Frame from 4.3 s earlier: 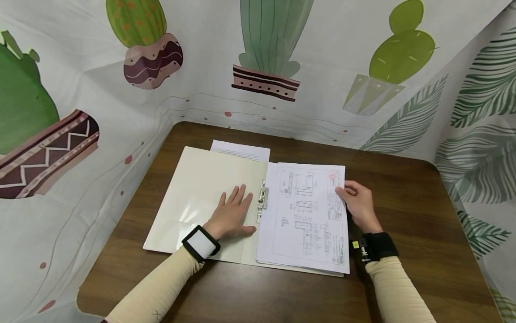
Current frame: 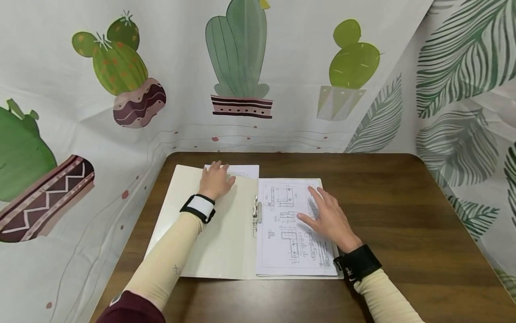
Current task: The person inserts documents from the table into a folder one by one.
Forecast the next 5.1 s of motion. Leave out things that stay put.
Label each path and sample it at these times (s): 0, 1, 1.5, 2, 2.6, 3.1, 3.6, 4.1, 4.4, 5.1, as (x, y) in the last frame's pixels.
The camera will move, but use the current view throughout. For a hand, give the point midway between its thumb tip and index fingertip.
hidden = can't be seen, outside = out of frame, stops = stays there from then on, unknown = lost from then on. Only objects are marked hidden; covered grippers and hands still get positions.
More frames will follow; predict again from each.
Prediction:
printed text sheet: (238, 171) (237, 171) (237, 172) (236, 171) (233, 170) (233, 166) (233, 161) (229, 153) (226, 147) (229, 137)
left hand: (227, 170) (217, 170) (216, 166) (211, 163) (204, 160) (206, 152) (210, 141) (206, 128) (202, 117) (199, 100)

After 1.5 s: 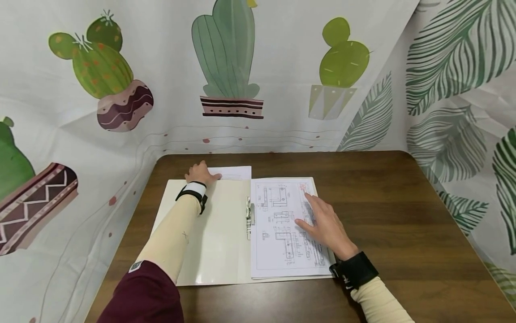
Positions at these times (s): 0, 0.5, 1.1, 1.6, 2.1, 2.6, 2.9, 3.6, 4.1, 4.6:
printed text sheet: (230, 173) (228, 173) (226, 172) (225, 168) (225, 163) (221, 155) (217, 149) (219, 139) (222, 128) (225, 127)
left hand: (208, 168) (202, 165) (196, 163) (197, 154) (200, 143) (196, 130) (191, 119) (187, 101) (186, 88) (187, 80)

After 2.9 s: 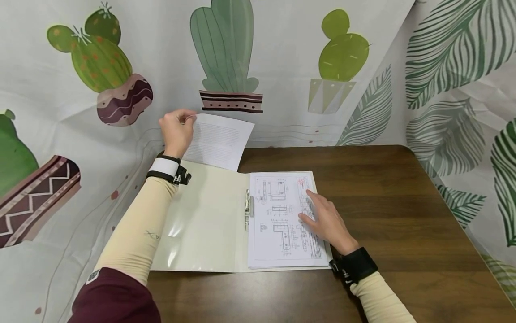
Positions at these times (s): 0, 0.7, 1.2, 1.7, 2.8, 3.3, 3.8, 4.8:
printed text sheet: (217, 144) (219, 133) (221, 123) (224, 122) (230, 142) (234, 151) (240, 159) (263, 180)
left hand: (191, 114) (186, 96) (185, 82) (186, 74) (190, 89) (195, 100) (203, 108) (229, 130)
right hand: (300, 203) (299, 203) (300, 203) (300, 203) (302, 202) (305, 200) (307, 197) (308, 186)

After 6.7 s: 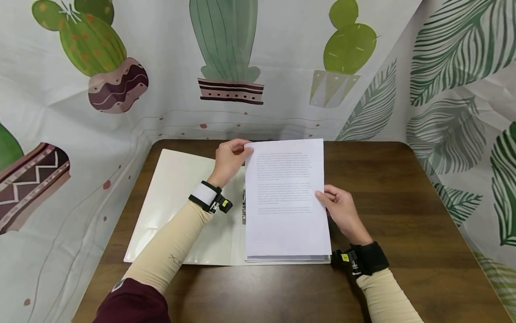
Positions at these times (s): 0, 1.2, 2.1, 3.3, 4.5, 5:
printed text sheet: (286, 196) (302, 201) (301, 206) (289, 209) (283, 211) (282, 212)
left hand: (249, 147) (235, 184) unknown
right hand: (311, 191) (326, 194) (325, 199) (312, 199) (305, 201) (305, 201)

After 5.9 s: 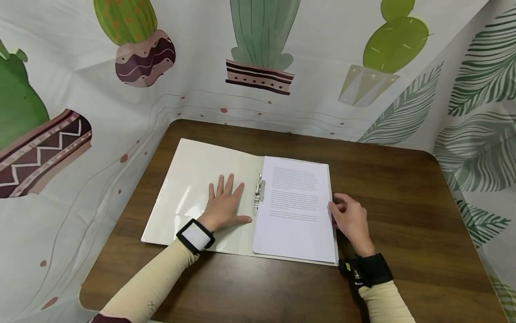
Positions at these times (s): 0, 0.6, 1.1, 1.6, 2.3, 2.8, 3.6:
right hand: (328, 199) (323, 193) (298, 200) (290, 206) (290, 210) unknown

